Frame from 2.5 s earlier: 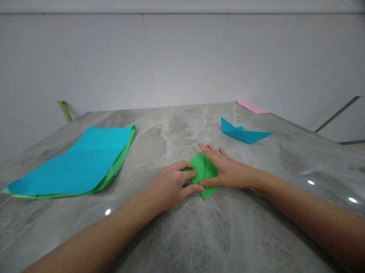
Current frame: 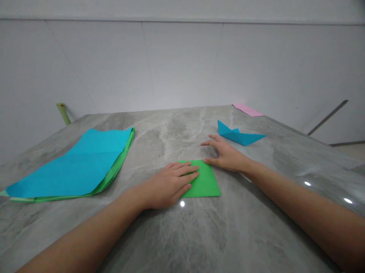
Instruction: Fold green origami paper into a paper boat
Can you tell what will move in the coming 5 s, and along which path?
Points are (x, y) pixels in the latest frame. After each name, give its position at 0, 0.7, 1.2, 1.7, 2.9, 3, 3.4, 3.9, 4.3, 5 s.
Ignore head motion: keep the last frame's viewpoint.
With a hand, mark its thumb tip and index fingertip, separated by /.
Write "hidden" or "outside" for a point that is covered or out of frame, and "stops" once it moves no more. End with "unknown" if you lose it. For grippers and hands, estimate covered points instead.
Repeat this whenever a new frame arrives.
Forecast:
right hand: (203, 161)/(200, 146) (203, 159)/(198, 146) (208, 157)/(204, 141) (206, 158)/(202, 143) (202, 163)/(199, 142) (201, 164)/(198, 143) (198, 171)/(194, 146) (197, 173)/(193, 147) (195, 180)/(191, 149) (190, 197)/(184, 156)

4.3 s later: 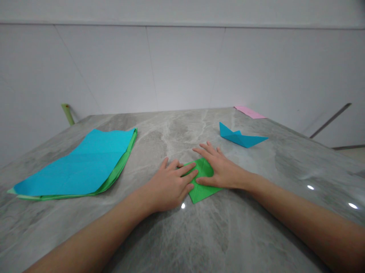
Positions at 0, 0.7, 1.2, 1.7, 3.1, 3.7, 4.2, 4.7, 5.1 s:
green folded origami paper: (201, 178) (199, 180) (199, 180) (202, 179) (203, 178) (202, 177) (200, 177) (196, 163) (203, 172)
left hand: (194, 186)/(199, 176) (192, 185)/(199, 173) (193, 184)/(199, 172) (193, 184)/(198, 174) (192, 185)/(199, 173) (193, 185)/(198, 173) (202, 210)/(196, 166) (186, 167)/(190, 158) (186, 180)/(196, 173)
right hand: (197, 181)/(193, 150) (192, 198)/(186, 157) (191, 203)/(190, 152) (198, 174)/(199, 142) (208, 153)/(202, 146) (213, 149)/(207, 143) (208, 166)/(197, 160) (202, 162)/(201, 166) (202, 163)/(206, 168)

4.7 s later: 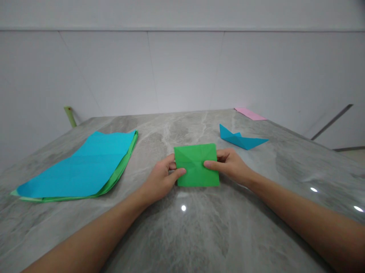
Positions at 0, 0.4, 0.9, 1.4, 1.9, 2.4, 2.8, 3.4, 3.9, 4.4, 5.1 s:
green folded origami paper: (197, 165) (203, 174) (197, 180) (194, 169) (197, 165) (195, 160) (195, 162) (196, 159) (196, 161) (197, 166) (198, 165)
left hand: (187, 169)/(190, 160) (186, 182)/(196, 175) (179, 178)/(197, 179) (195, 180)/(192, 174) (184, 172)/(183, 172) (189, 163)/(184, 168) (191, 167)/(182, 173) (184, 158)/(168, 163) (190, 166)/(189, 162) (190, 171)/(196, 179) (187, 178)/(194, 181)
right hand: (203, 164)/(201, 168) (202, 165)/(207, 170) (198, 169)/(191, 167) (199, 176)/(202, 179) (199, 165)/(212, 172) (198, 161)/(198, 165) (200, 161)/(202, 175) (200, 161)/(201, 171) (199, 163)/(209, 176) (200, 164)/(217, 174) (202, 162)/(216, 172)

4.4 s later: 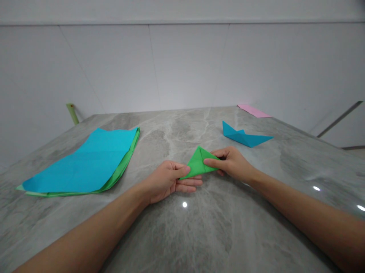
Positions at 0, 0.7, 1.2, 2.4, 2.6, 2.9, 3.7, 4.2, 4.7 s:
green folded origami paper: (200, 163) (201, 162) (200, 162) (194, 156) (193, 151) (196, 153) (195, 153) (193, 163) (192, 164)
left hand: (192, 168)/(199, 176) (189, 175)/(197, 178) (192, 174)/(194, 181) (198, 169)/(196, 178) (198, 162)/(198, 171) (206, 168)/(205, 180) (204, 171)/(203, 180) (199, 161)/(199, 169) (199, 163)/(195, 174)
right hand: (203, 161)/(220, 172) (205, 159)/(220, 169) (205, 159)/(219, 169) (206, 148)/(206, 148) (195, 158)/(203, 169) (196, 158)/(209, 170) (199, 159)/(210, 169) (197, 166)/(208, 176) (196, 168)/(211, 178)

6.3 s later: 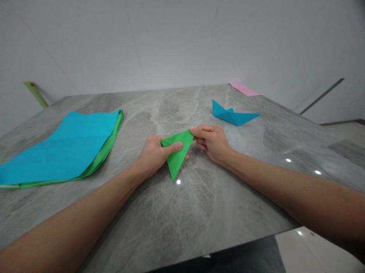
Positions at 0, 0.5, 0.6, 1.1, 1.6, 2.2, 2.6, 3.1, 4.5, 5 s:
green folded origami paper: (177, 150) (176, 149) (176, 150) (177, 153) (182, 155) (183, 146) (176, 138) (167, 137) (181, 173) (186, 178)
left hand: (186, 145)/(183, 148) (184, 145)/(182, 146) (184, 145)/(182, 148) (185, 146)/(182, 153) (184, 146)/(177, 161) (184, 148)/(173, 165) (173, 140)/(166, 158) (164, 137)/(154, 156) (186, 154)/(180, 168) (190, 160)/(179, 176)
right hand: (189, 127)/(198, 140) (183, 136)/(193, 144) (186, 131)/(195, 143) (187, 128)/(195, 145) (189, 127)/(200, 144) (182, 139)/(194, 150) (182, 141)/(198, 152) (195, 128)/(193, 141) (185, 141)/(195, 156) (181, 140)/(196, 153)

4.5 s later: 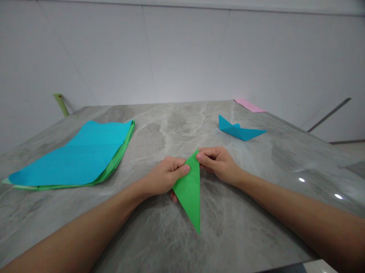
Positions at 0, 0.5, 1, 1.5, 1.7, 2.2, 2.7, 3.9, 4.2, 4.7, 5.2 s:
green folded origami paper: (190, 187) (196, 192) (192, 184) (190, 176) (188, 171) (190, 160) (182, 153) (190, 165) (191, 169) (193, 178) (195, 183)
left hand: (196, 168)/(189, 181) (200, 174)/(188, 190) (192, 166)/(182, 178) (186, 160)/(176, 172) (183, 155)/(176, 170) (185, 156)/(181, 172) (177, 149)/(171, 167) (186, 159)/(179, 173) (189, 163)/(181, 176) (192, 171)/(179, 182) (195, 170)/(186, 182)
right hand: (196, 155)/(204, 170) (192, 154)/(205, 167) (187, 161)/(200, 170) (189, 160)/(201, 169) (187, 165)/(199, 173) (192, 158)/(201, 168) (192, 164)/(205, 171) (192, 166)/(203, 170) (193, 166)/(204, 171) (195, 160)/(207, 167) (197, 154)/(210, 162)

